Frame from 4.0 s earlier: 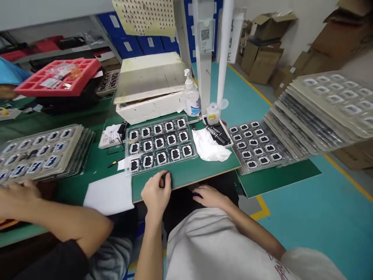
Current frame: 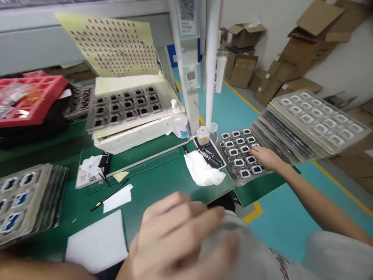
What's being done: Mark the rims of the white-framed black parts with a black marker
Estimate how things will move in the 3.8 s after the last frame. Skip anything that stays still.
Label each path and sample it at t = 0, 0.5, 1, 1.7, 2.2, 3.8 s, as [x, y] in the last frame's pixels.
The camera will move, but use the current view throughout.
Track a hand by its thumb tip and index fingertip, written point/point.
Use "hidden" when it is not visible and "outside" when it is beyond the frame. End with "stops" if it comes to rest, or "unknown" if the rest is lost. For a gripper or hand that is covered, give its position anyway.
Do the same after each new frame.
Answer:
clear tray of white-framed parts: [244, 154] [254, 156] [268, 159] [205, 179] [156, 184] [152, 172]
white-framed black part: hidden hidden hidden [196, 230] [123, 225] [125, 201]
white-framed black part: hidden hidden hidden [209, 213] [143, 215] [139, 194]
small yellow paper scrap: [121, 177] [121, 177] [121, 177] [121, 177] hidden [110, 176]

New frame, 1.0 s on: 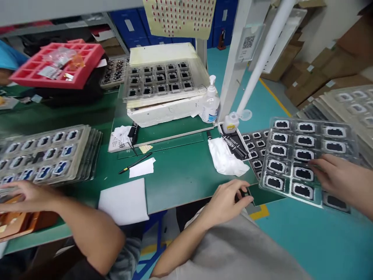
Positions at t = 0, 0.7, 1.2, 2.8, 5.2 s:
clear tray of white-framed parts: [306, 162] [240, 165] [181, 162] [176, 151] [176, 151]
white-framed black part: hidden [221, 214] [147, 192] [151, 168] [151, 168]
white-framed black part: hidden [238, 201] [165, 187] [163, 167] [163, 167]
small yellow paper scrap: [146, 149] [146, 149] hidden [137, 147] [141, 145]
left hand: [253, 199]/[251, 188] [200, 180]/[194, 165] [140, 158]/[137, 150] [142, 152]/[140, 147] [152, 180]/[147, 174]
right hand: [313, 168]/[313, 164] [245, 176]/[241, 175] [219, 161]/[220, 150] unknown

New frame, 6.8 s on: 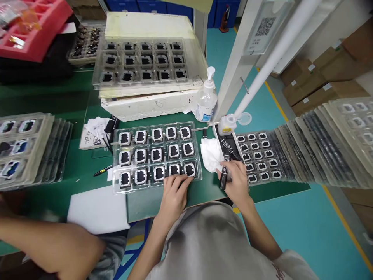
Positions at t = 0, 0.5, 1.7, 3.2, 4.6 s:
clear tray of white-framed parts: [157, 155] [163, 153] [158, 142] stops
black marker: [224, 174] [225, 175] [213, 192] [204, 187] [199, 181]
white-framed black part: [125, 179] [125, 179] [129, 176] [174, 173] [171, 169]
left hand: [184, 185]/[193, 178] [191, 180]/[199, 173] [136, 179]/[130, 171] [185, 178]/[181, 169] [183, 175]/[177, 167]
right hand: [222, 169]/[221, 164] [218, 175]/[219, 167] [201, 187]/[201, 181] [189, 180]/[191, 181] [181, 173]/[183, 173]

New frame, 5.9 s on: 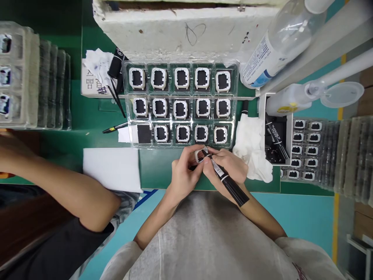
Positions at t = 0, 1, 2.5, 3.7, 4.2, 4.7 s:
black marker: [227, 181] [227, 182] [230, 182] [241, 183] [236, 194] [234, 188]
left hand: [205, 160]/[202, 149] [205, 160]/[201, 150] [208, 161]/[202, 149] [212, 165]/[200, 150] [209, 168]/[197, 152] [211, 169]/[199, 149]
right hand: [206, 157]/[209, 165] [206, 159]/[210, 168] [208, 160]/[213, 170] [212, 163]/[218, 168] [209, 171]/[211, 177] [208, 167]/[213, 172]

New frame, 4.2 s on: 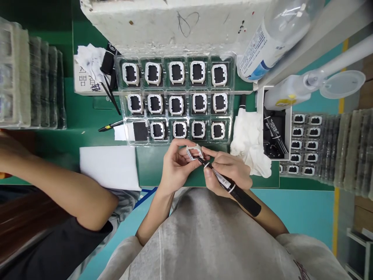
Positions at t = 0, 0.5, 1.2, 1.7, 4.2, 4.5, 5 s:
black marker: [233, 189] [231, 183] [233, 179] [242, 181] hidden [243, 179] [240, 179]
white-framed black part: [195, 152] [196, 152] [199, 153] [126, 132] [140, 131] stops
white-framed black part: [157, 130] [157, 130] [157, 130] [157, 130] [192, 145] [209, 152] [207, 153]
left hand: [206, 164]/[194, 148] [209, 165]/[196, 145] [210, 160]/[201, 146] [140, 136]/[124, 118] [201, 151]/[187, 143] [215, 160]/[211, 142] [213, 158]/[207, 147]
right hand: [206, 167]/[208, 172] [204, 162]/[209, 168] [208, 158]/[212, 163] [219, 157]/[227, 160] unknown

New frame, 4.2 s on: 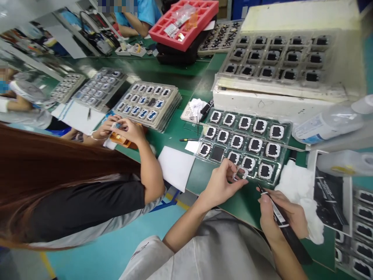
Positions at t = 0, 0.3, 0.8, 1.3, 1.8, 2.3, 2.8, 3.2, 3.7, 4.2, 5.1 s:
black marker: hidden [287, 221] [284, 219] [284, 219] [281, 220] [280, 220] [282, 220] [278, 221] [280, 220] [286, 221] [282, 218]
white-framed black part: [240, 175] [253, 186] stops
left hand: [248, 181]/[237, 171] [256, 195]/[255, 178] [253, 193]/[250, 182] [254, 193]/[250, 182] [254, 193]/[250, 182] [253, 193]/[251, 183] [254, 193]/[251, 183] [252, 193]/[251, 182] [252, 194]/[252, 182] [257, 199]/[252, 181] [254, 194]/[251, 181]

